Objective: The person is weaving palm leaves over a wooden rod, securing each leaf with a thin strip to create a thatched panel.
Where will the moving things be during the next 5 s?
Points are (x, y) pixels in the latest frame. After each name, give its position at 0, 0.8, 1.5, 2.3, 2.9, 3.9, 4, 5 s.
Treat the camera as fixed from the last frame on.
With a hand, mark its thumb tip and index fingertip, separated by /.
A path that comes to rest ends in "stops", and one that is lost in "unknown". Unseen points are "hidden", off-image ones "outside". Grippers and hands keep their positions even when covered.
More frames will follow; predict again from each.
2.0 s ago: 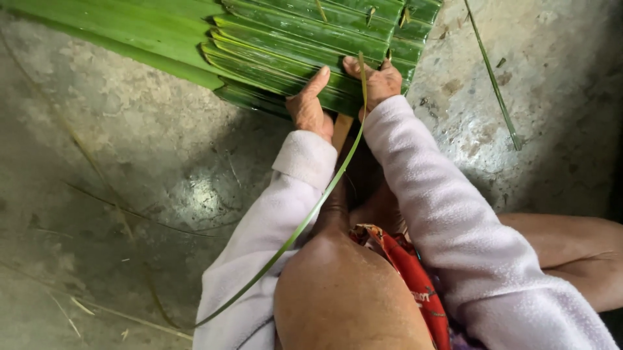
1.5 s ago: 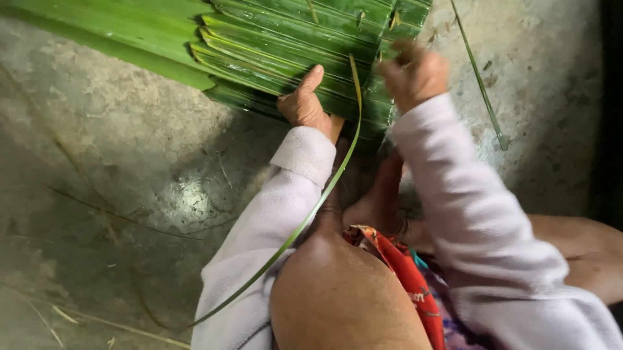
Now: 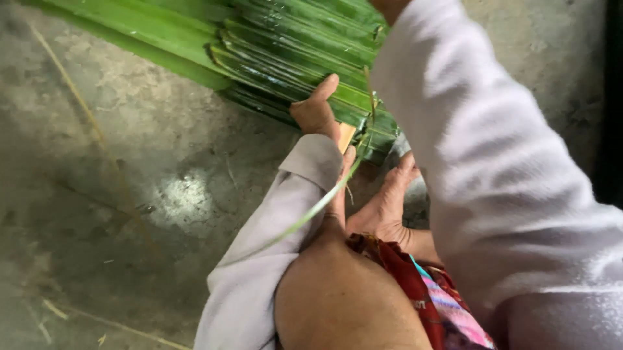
palm thatch panel on wooden rod: (297, 47) (293, 46) (289, 52) (286, 49) (288, 42) (301, 21) (306, 20) (315, 21)
thin stitching strip: (336, 190) (400, 52) (395, 57) (383, 62) (349, 55) (337, 13) (337, 13) (299, 124)
left hand: (331, 70)/(317, 75) (318, 70)/(317, 71) (317, 70)/(314, 68) (316, 69)/(313, 68) (316, 62)/(315, 64) (326, 50)/(318, 55) (338, 46)/(309, 61) (334, 47)/(334, 52)
right hand: outside/(353, 6) (375, 63)/(380, 60) (371, 66)/(375, 65) (361, 65)/(357, 62) (356, 62)/(352, 61) (373, 80)/(383, 54) (355, 85)/(362, 69) (378, 129)/(374, 113)

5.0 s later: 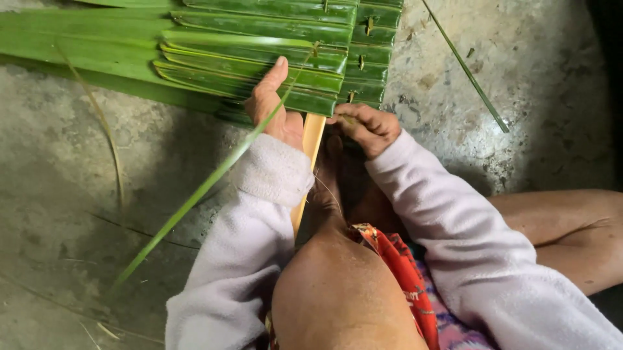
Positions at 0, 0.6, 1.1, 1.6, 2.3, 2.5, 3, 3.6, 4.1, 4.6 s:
palm thatch panel on wooden rod: (253, 44) (248, 49) (261, 45) (260, 45) (257, 47) (260, 49) (256, 53) (265, 51) (273, 39) (271, 44)
thin stitching strip: (253, 136) (250, 150) (254, 151) (255, 153) (252, 148) (252, 150) (264, 159) (265, 160) (304, 138) (268, 183)
left hand: (276, 62)/(280, 66) (277, 64)/(282, 65) (283, 65)/(283, 73) (293, 48)/(275, 74) (277, 71)/(281, 71) (282, 69)/(286, 70) (288, 62)/(278, 77) (296, 82)/(288, 93) (298, 88)/(285, 95) (300, 84)/(289, 91)
right hand: (346, 127)/(338, 112) (333, 93)/(325, 84) (333, 91)/(330, 78) (326, 98)/(324, 90) (321, 107)/(316, 101) (326, 105)/(318, 97) (308, 105)/(316, 85) (314, 101)/(314, 107) (312, 115)/(312, 111) (306, 124)/(314, 136)

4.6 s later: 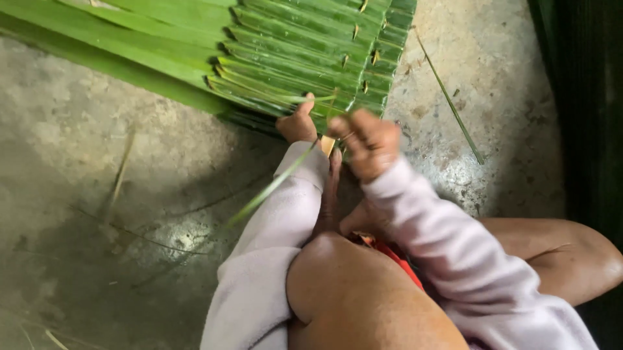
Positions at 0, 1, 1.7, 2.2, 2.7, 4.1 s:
palm thatch panel on wooden rod: (290, 56) (290, 74) (285, 72) (288, 71) (289, 72) (304, 44)
thin stitching strip: (292, 167) (362, 159) (316, 135) (354, 88) (325, 102) (352, 92)
left hand: (311, 96)/(297, 102) (306, 92)/(297, 104) (313, 103)/(306, 114) (310, 97)/(300, 112) (311, 99)/(310, 112) (302, 94)/(308, 93)
right hand: (330, 122)/(335, 134) (352, 124)/(345, 120) (309, 95)/(301, 87) (311, 74)/(305, 68) (311, 78)/(308, 68) (332, 150)/(328, 115)

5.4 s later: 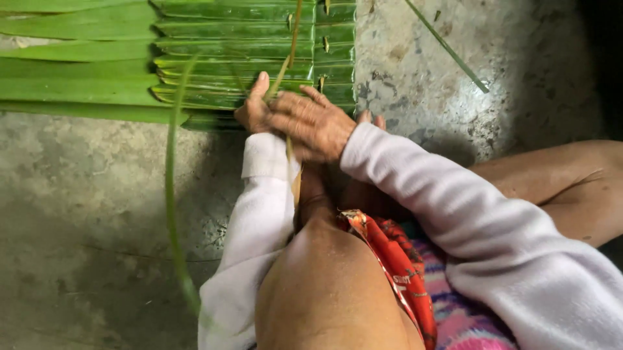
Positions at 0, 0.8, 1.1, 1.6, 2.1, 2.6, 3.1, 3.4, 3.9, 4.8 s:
palm thatch panel on wooden rod: (232, 44) (231, 60) (233, 51) (233, 53) (234, 53) (231, 59) (231, 60) stops
thin stitching strip: (273, 92) (278, 167) (277, 145) (265, 149) (282, 152) (271, 149) (277, 154) (219, 96) (235, 143) (250, 85)
left hand: (258, 74)/(264, 86) (263, 73)/(250, 85) (263, 74)/(251, 90) (266, 74)/(249, 94) (263, 72)/(252, 88) (263, 76)/(250, 91) (260, 81)/(258, 83) (261, 82)/(263, 89) (258, 80)/(252, 88) (257, 80)/(261, 88)
right hand: (292, 158)/(270, 115) (308, 161)/(309, 154) (280, 148)/(262, 109) (283, 140)/(287, 145) (287, 169)/(270, 123) (281, 127)/(290, 129) (282, 218)/(269, 181) (289, 121)/(281, 108) (285, 171)/(288, 170) (276, 115)/(294, 125)

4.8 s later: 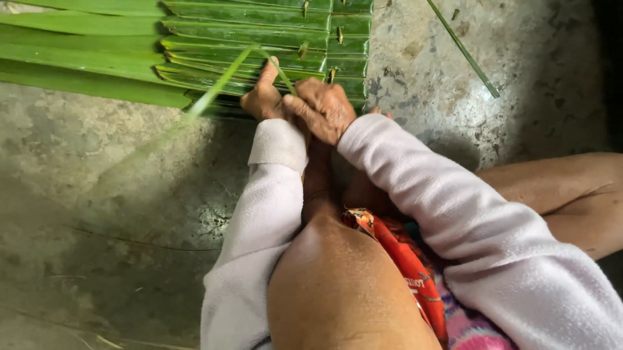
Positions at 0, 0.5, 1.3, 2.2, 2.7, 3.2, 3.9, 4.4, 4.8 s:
palm thatch panel on wooden rod: (238, 44) (240, 44) (243, 37) outside outside outside outside stops
thin stitching strip: (273, 66) (276, 85) (257, 117) (216, 152) stops
left hand: (267, 63)/(269, 72) (268, 61)/(270, 71) (272, 58)/(265, 67) outside/(249, 25) (245, 42)/(240, 45) (243, 45)/(233, 51) (213, 68)/(203, 60) (216, 107)/(191, 95) (248, 99)/(226, 84)
right hand: (289, 102)/(305, 113) (293, 141)/(305, 162) (298, 162)/(298, 162) (304, 89)/(310, 53) (540, 31)/outside unknown

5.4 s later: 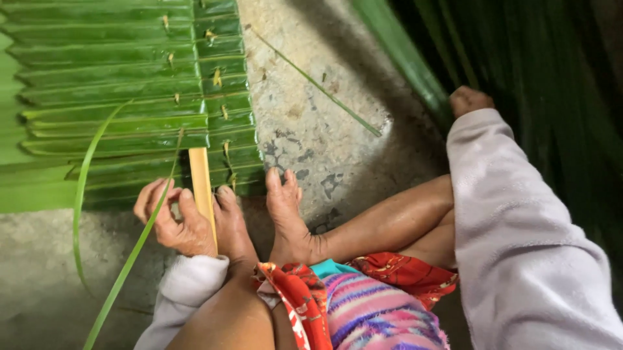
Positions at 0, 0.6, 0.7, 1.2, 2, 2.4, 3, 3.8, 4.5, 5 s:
paired green palm leaves: (404, 53) (356, 43) (358, 40) (336, 62) (308, 92) (297, 112) (282, 141) (274, 146) (299, 127) (293, 135)
left hand: (184, 188)/(167, 180) (206, 190)/(201, 182) (207, 190)/(202, 181) (228, 181)/(225, 172) (264, 165)/(255, 150) (240, 153)/(237, 138) (242, 157)/(223, 129) (244, 138)/(237, 137) (245, 140)/(239, 135) (247, 149)/(247, 138)
right hand: (454, 100)/(452, 95) (382, 96)/(397, 66) (386, 96)/(401, 67) (383, 115)/(382, 92) (367, 112)/(353, 108) (360, 130)/(346, 112) (338, 164)/(323, 139) (336, 162)/(323, 138) (347, 161)/(343, 127) (359, 140)/(358, 127)

